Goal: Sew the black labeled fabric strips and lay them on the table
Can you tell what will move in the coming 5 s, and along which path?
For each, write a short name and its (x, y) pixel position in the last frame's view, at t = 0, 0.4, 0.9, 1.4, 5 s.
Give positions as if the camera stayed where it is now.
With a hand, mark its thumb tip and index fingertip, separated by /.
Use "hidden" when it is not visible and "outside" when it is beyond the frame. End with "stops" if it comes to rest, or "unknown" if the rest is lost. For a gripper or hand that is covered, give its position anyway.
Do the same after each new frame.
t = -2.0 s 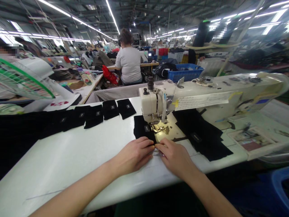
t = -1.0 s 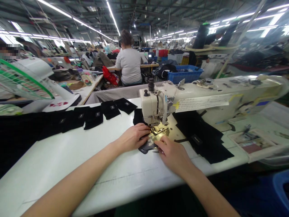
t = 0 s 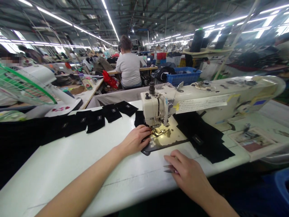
black labeled fabric strip: (140, 120) (139, 121) (140, 127) (73, 170) (51, 178)
black labeled fabric strip: (202, 139) (202, 139) (198, 140) (180, 161) (150, 176)
purple-handled thread snips: (170, 169) (195, 143) (208, 130) (199, 151) (187, 198)
left hand: (151, 138)/(154, 135) (150, 138)/(154, 135) (145, 139)/(145, 128) (77, 179)/(81, 164) (152, 149)/(151, 144)
right hand: (179, 168)/(165, 160) (193, 139)/(188, 133) (197, 126)/(200, 128) (182, 148)/(186, 152) (173, 188)/(173, 192)

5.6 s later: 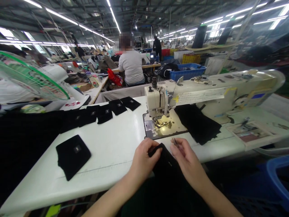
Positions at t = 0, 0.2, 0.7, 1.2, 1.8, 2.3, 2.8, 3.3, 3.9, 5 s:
black labeled fabric strip: (165, 166) (164, 173) (169, 186) (171, 189) (168, 185) (158, 171) (153, 162) (154, 152) (154, 149) (153, 147)
purple-handled thread snips: (177, 146) (176, 156) (177, 163) (182, 176) (186, 177) (186, 175) (184, 178) (178, 176) (172, 171) (170, 167)
left hand: (160, 149)/(159, 151) (162, 152)/(161, 155) (167, 161)/(170, 158) (169, 162)/(172, 159) (171, 159)/(171, 160) (157, 142)/(153, 142) (154, 131)/(153, 133) (155, 128)/(155, 130) (154, 127)/(156, 127) (153, 126)/(156, 127)
right hand: (172, 145)/(171, 145) (172, 158)/(169, 153) (174, 166)/(171, 152) (177, 165)/(171, 152) (179, 166)/(171, 157) (172, 178)/(172, 180) (170, 177)/(170, 173) (175, 171)/(164, 167) (175, 170)/(166, 166) (175, 168)/(166, 165)

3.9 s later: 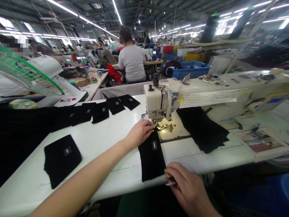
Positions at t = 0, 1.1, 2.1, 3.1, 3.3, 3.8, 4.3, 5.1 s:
black labeled fabric strip: (152, 155) (152, 153) (152, 145) (149, 127) (148, 125) (145, 118) (143, 114) (142, 114)
black labeled fabric strip: (203, 129) (203, 129) (203, 129) (203, 129) (203, 129) (203, 129) (198, 126) (202, 148)
purple-handled thread snips: (172, 183) (169, 179) (170, 181) (164, 152) (169, 146) (208, 128) (216, 126) (233, 148)
left hand: (153, 130)/(156, 130) (152, 129)/(155, 129) (157, 180)/(165, 172) (156, 153)/(161, 148) (155, 149)/(160, 144) (154, 138)/(157, 135) (153, 131)/(156, 129) (141, 129)/(148, 124)
right hand: (175, 181)/(165, 177) (175, 179)/(165, 175) (177, 181)/(164, 169) (166, 150)/(160, 146) (172, 144)/(164, 138) (203, 126)/(208, 123) (209, 122)/(211, 123) (210, 138)/(210, 136)

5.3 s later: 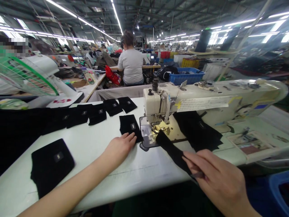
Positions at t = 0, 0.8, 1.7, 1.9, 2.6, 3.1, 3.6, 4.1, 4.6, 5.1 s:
black labeled fabric strip: (130, 127) (102, 142) stops
black labeled fabric strip: (177, 154) (162, 176) (149, 161) (149, 161) (150, 159) (150, 157) (150, 156) (150, 154) (149, 145) (147, 137)
purple-handled thread snips: (198, 174) (182, 189) (183, 179) (180, 185) (171, 189) (169, 184) (167, 183) (166, 183) (167, 182) (165, 168)
right hand: (193, 161)/(185, 155) (164, 179)/(161, 161) (169, 176)/(173, 184) (166, 179)/(166, 181) (172, 181)/(162, 178) (174, 181)/(165, 179) (173, 181)/(163, 178) (173, 181)/(161, 174) (172, 179)/(161, 173) (167, 166)/(159, 161)

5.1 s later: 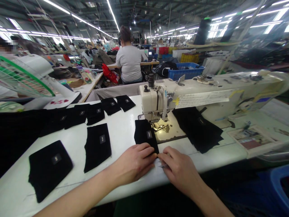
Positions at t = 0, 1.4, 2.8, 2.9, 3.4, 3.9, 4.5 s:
black labeled fabric strip: (145, 135) (139, 117) (118, 129) (109, 132) (108, 134) stops
black labeled fabric strip: (199, 128) (197, 125) (156, 160) (151, 162) (150, 170) (148, 166) (148, 158)
purple-handled thread snips: (164, 165) (209, 140) (154, 201) (147, 204) (179, 196) (179, 199) (173, 194)
left hand: (155, 164)/(157, 159) (150, 136)/(152, 133) (125, 150)/(130, 143) (123, 151)/(124, 147) (150, 143)/(150, 141) (151, 134)/(150, 137) (150, 132)/(151, 135)
right hand: (166, 163)/(158, 159) (204, 136)/(202, 137) (154, 184)/(154, 190) (149, 186)/(149, 196) (163, 188)/(167, 196) (164, 188)/(162, 178) (171, 180)/(158, 174)

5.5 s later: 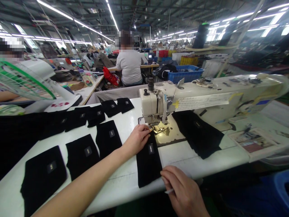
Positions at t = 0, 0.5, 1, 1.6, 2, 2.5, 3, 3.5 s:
black labeled fabric strip: (149, 159) (149, 157) (148, 149) (147, 141) (145, 134) (144, 129) (141, 123) (139, 119)
purple-handled thread snips: (170, 190) (166, 188) (168, 194) (164, 176) (162, 164) (177, 147) (202, 143) (201, 142)
left hand: (149, 135)/(153, 134) (148, 136)/(152, 133) (156, 186)/(162, 180) (153, 173)/(160, 167) (153, 165)/(157, 158) (151, 155)/(156, 147) (150, 146)/(154, 140) (148, 138)/(153, 135)
right hand: (169, 179)/(160, 176) (174, 181)/(160, 175) (177, 188)/(160, 174) (172, 174)/(157, 164) (167, 162)/(157, 155) (177, 144)/(173, 141) (196, 139)/(197, 142) (195, 138)/(198, 138)

